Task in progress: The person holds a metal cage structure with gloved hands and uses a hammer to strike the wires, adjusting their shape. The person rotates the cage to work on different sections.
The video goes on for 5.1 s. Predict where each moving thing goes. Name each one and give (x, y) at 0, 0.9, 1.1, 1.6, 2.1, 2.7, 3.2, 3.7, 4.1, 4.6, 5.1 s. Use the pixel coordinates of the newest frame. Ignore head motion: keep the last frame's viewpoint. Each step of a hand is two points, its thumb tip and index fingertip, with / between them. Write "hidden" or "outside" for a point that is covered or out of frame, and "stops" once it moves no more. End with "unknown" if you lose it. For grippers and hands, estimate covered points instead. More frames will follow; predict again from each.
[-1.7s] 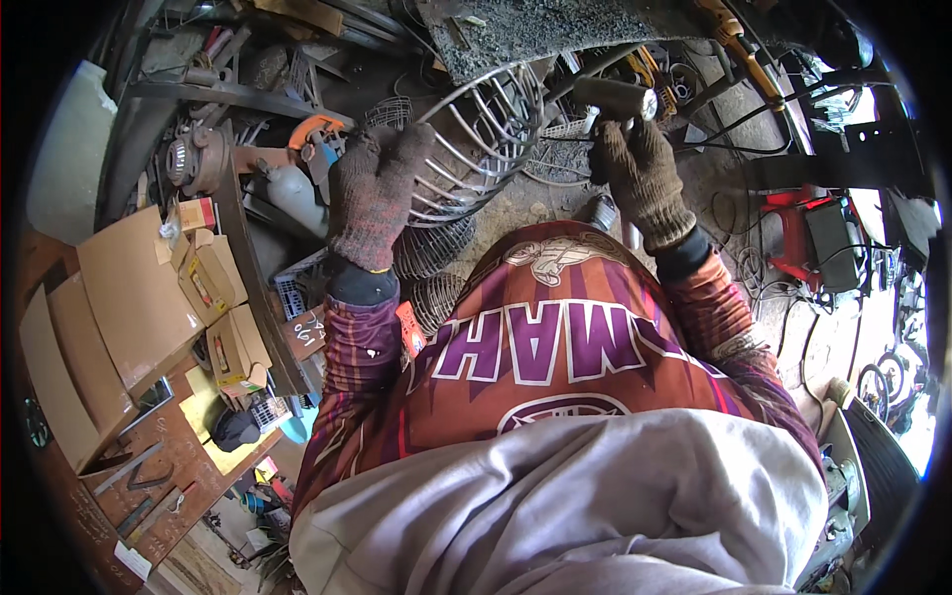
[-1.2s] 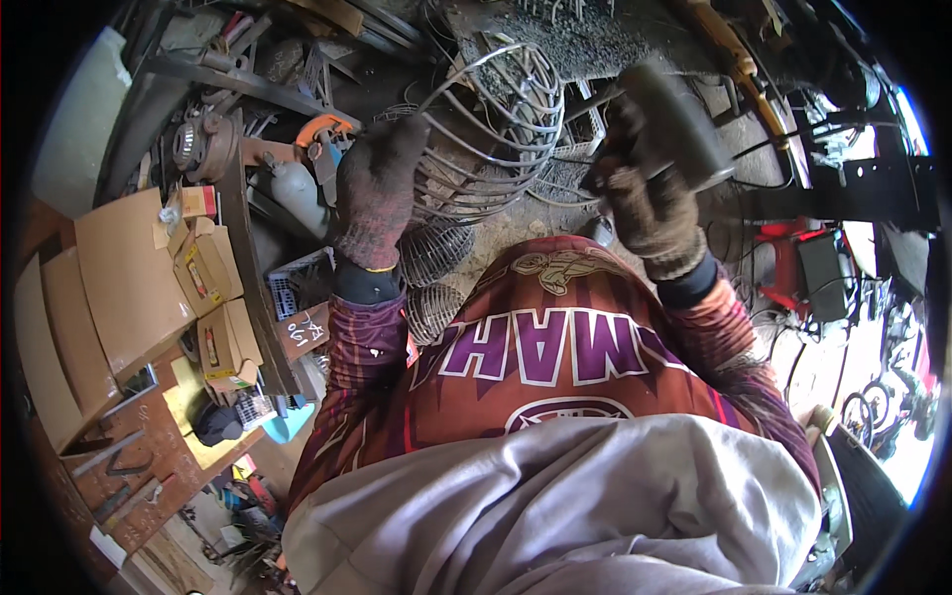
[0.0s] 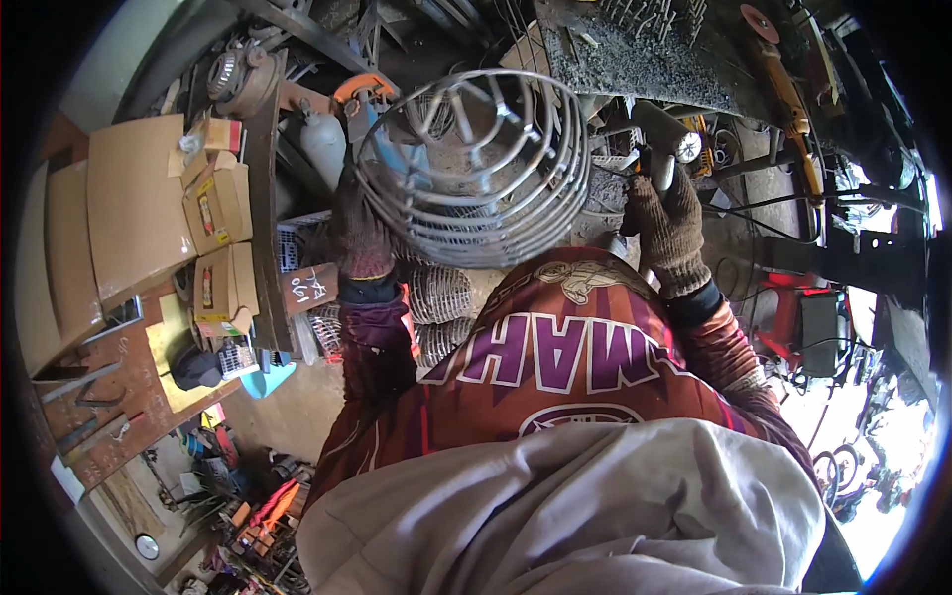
metal wire cage: (473, 168) (504, 204) (508, 199) (496, 162) (492, 182) (503, 178) (504, 165) (522, 167) (519, 163) (527, 170) (531, 170)
steel hammer with cylindrical head: (663, 144) (702, 147) (706, 148) (692, 135) (587, 198) (603, 205) (580, 174) (704, 236) (595, 178) (665, 136) (617, 166)
left hand: (357, 196)/(369, 170) (411, 229)/(394, 203) (428, 230)/(406, 200) (398, 180)/(382, 159) (452, 179)/(439, 171) (493, 184)/(463, 175) (490, 163)/(473, 168) (503, 167)/(490, 159) (493, 159)/(470, 161) (464, 171)/(454, 168) (486, 174)/(472, 166)
right hand: (635, 181)/(639, 163) (689, 181)/(682, 174) (693, 183)/(686, 174) (678, 167)/(669, 163) (593, 242)/(589, 174) (589, 252)/(594, 189) (587, 219)/(594, 168) (613, 232)/(609, 183) (602, 229)/(604, 170) (648, 187)/(638, 148) (617, 222)/(612, 171)

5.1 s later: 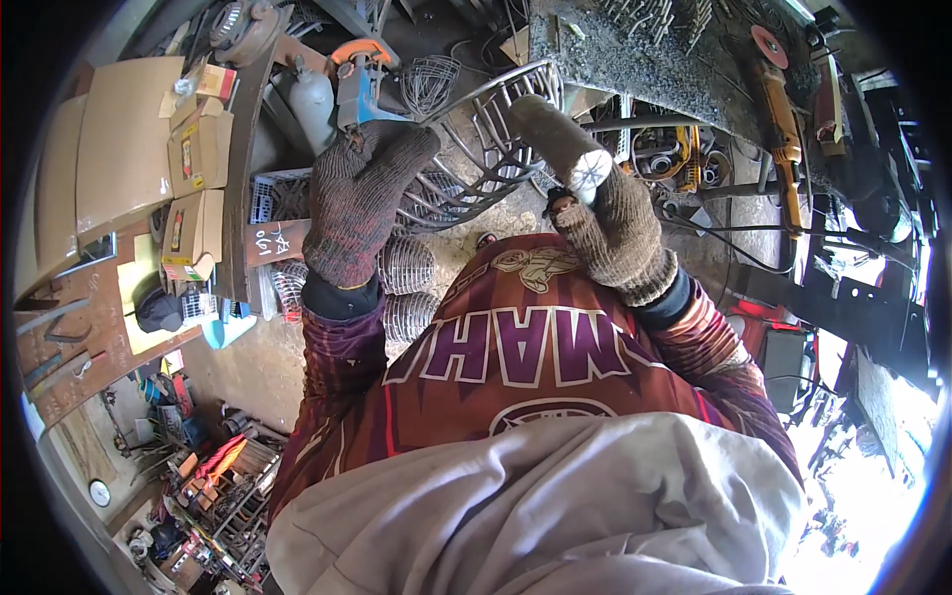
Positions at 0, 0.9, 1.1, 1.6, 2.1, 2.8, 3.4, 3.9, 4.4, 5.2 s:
metal wire cage: (473, 146) (476, 131) (460, 134) (468, 139) (486, 150) (506, 168) (473, 160) (476, 128) (480, 129) (489, 117)
steel hammer with cylindrical head: (564, 152) (626, 171) (551, 136) (540, 137) (639, 127) (594, 62) (615, 47) (670, 78) (650, 84) (629, 90)
left hand: (424, 145)/(416, 137) (439, 143)/(426, 133) (429, 142)/(418, 135) (436, 142)/(429, 136) (402, 145)/(396, 140) (472, 164)/(458, 156) (417, 190)/(418, 148) (352, 126)/(396, 102) (378, 155)/(413, 137) (336, 121)/(380, 90)
right hand: (553, 208)/(559, 157) (556, 230)/(568, 170) (541, 209)/(556, 155) (542, 207)/(560, 159) (624, 166)/(610, 151) (579, 124)/(590, 70) (591, 88)/(578, 68) (645, 98)/(626, 77) (653, 101)/(613, 102) (624, 106)/(598, 100)

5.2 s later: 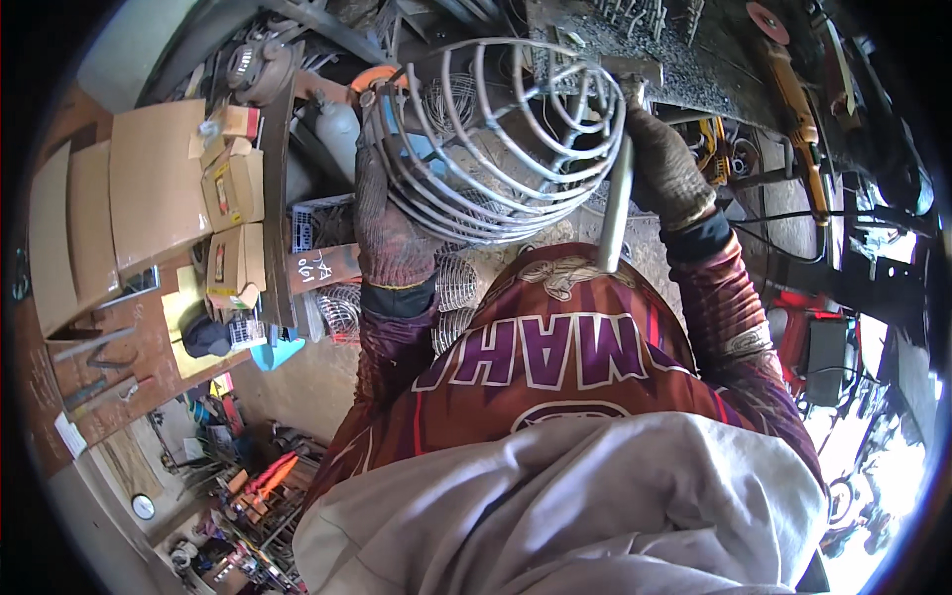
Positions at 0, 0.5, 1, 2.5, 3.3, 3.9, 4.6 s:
metal wire cage: (495, 141) (473, 144) (443, 154) (445, 144) (435, 157) (444, 153) (435, 163)
steel hammer with cylindrical head: (629, 92) (618, 88) (541, 172) (536, 143) (591, 141) (689, 161) (636, 121)
left hand: (352, 163)/(388, 129) (336, 187)/(364, 149) (424, 197)/(414, 191) (444, 188)/(440, 184) (394, 197)/(379, 181) (405, 202)/(388, 176) (373, 197)/(368, 171)
right hand: (626, 110)/(600, 108) (609, 116)/(595, 122) (547, 226)/(558, 159) (530, 204)/(562, 135) (582, 197)/(584, 156) (610, 218)/(591, 169) (632, 168)/(616, 142)

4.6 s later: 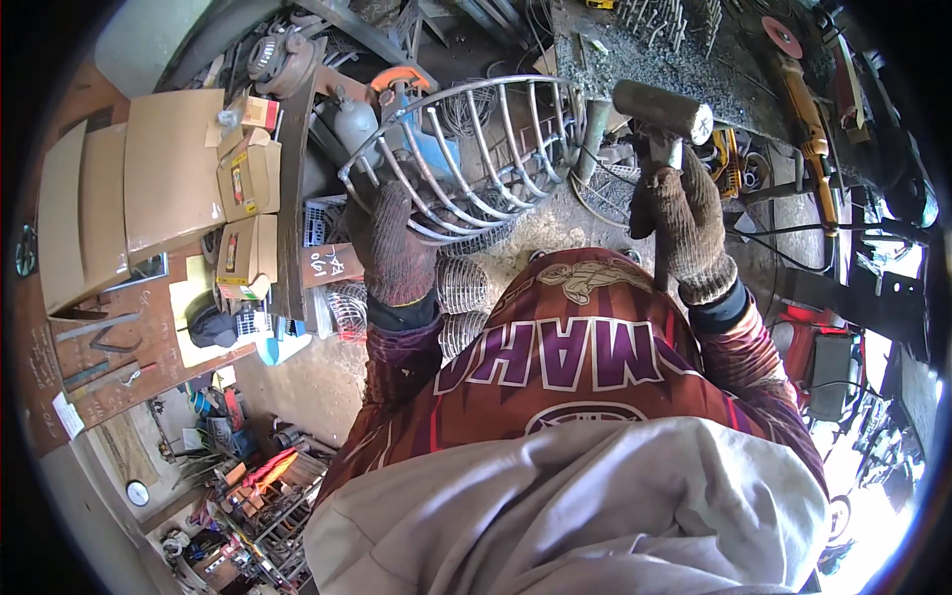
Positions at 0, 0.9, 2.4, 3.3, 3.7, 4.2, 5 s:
metal wire cage: (464, 156) (486, 161) (487, 146) (482, 153) (488, 155) (505, 163) (505, 173)
steel hammer with cylindrical head: (662, 126) (583, 157) (566, 162) (638, 138) (672, 97) (663, 97) (664, 104)
left hand: (402, 185)/(397, 160) (466, 187)/(458, 177) (496, 178)/(487, 166) (444, 179)/(426, 164) (439, 173)/(433, 165) (413, 169)/(428, 157) (417, 185)/(427, 166)
right hand: (658, 171)/(641, 146) (591, 219)/(591, 171) (573, 213)/(593, 152) (630, 181)/(626, 144) (645, 138)/(639, 119) (649, 132)/(637, 136) (649, 140)/(636, 140)

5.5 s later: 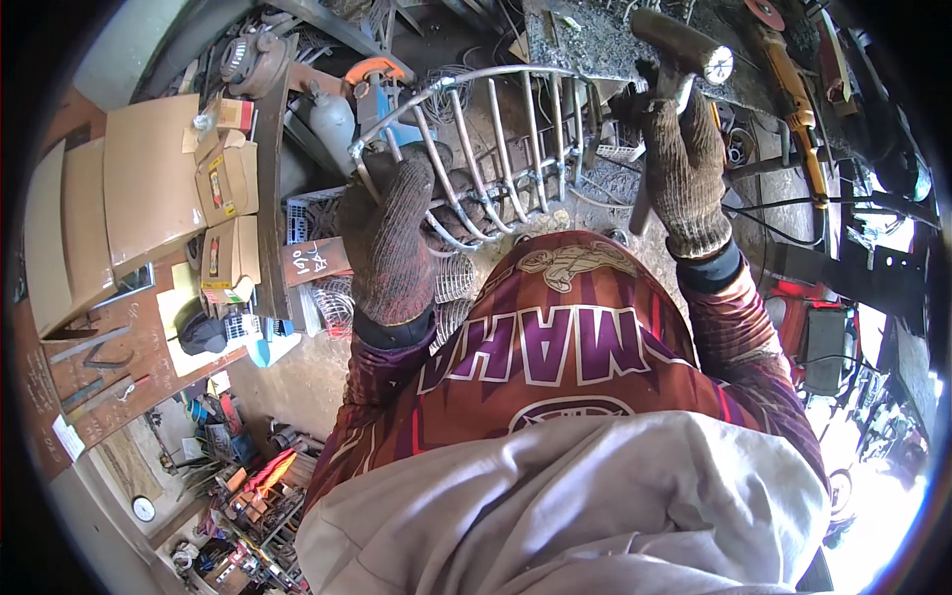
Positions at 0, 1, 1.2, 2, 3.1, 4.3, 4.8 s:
metal wire cage: (479, 152) (486, 130) (476, 123) (472, 113) (474, 141) (509, 142) (517, 149)
steel hammer with cylindrical head: (680, 62) (683, 86) (554, 111) (590, 117) (670, 90) (677, 64) (680, 70)
left hand: (414, 170)/(417, 166) (457, 169)/(454, 157) (467, 166)/(462, 155) (461, 147)/(455, 137) (425, 175)/(414, 167) (442, 181)/(438, 179) (461, 182)/(457, 180)
right hand: (657, 102)/(644, 82) (624, 121)/(618, 81) (553, 170)/(564, 122) (575, 172)/(586, 125) (658, 130)/(642, 122) (671, 91)/(637, 72) (658, 109)/(646, 74)

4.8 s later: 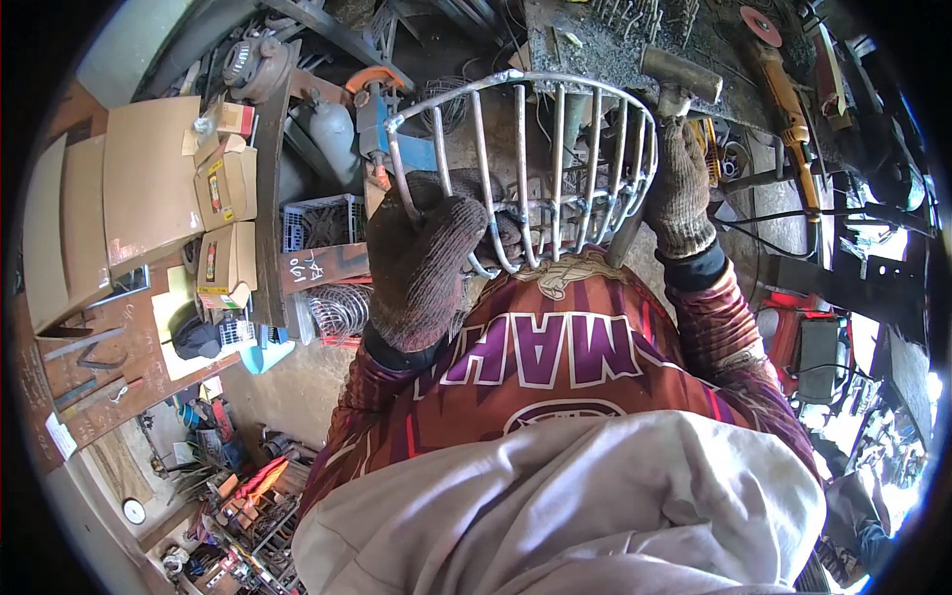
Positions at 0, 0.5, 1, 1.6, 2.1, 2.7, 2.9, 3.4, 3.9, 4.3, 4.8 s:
metal wire cage: (521, 168) (478, 138) (485, 140) (494, 166) (520, 160) (513, 161) (522, 159) (545, 162) (546, 149) (526, 136) (488, 127)
steel hammer with cylindrical head: (678, 89) (606, 142) (657, 168) (705, 90) (690, 88) (673, 86) (686, 91) (699, 106) (681, 98) (684, 99) (574, 141)
left hand: (467, 199)/(461, 197) (494, 191)/(481, 173) (489, 194)/(479, 173) (444, 201)/(432, 188) (441, 177)/(439, 167) (439, 177)/(437, 167) (452, 185)/(451, 172) (490, 213)/(482, 163) (512, 204)/(506, 193) (514, 204)/(502, 193) (500, 177)/(491, 167)
right hand: (656, 127)/(645, 93) (598, 202)/(599, 144) (597, 221)/(596, 172) (684, 123)/(665, 122) (676, 122)/(665, 94) (656, 130)/(651, 90) (665, 123)/(655, 96) (679, 124)/(661, 101) (653, 124)/(657, 91) (657, 119)/(657, 105) (558, 189)/(573, 131)

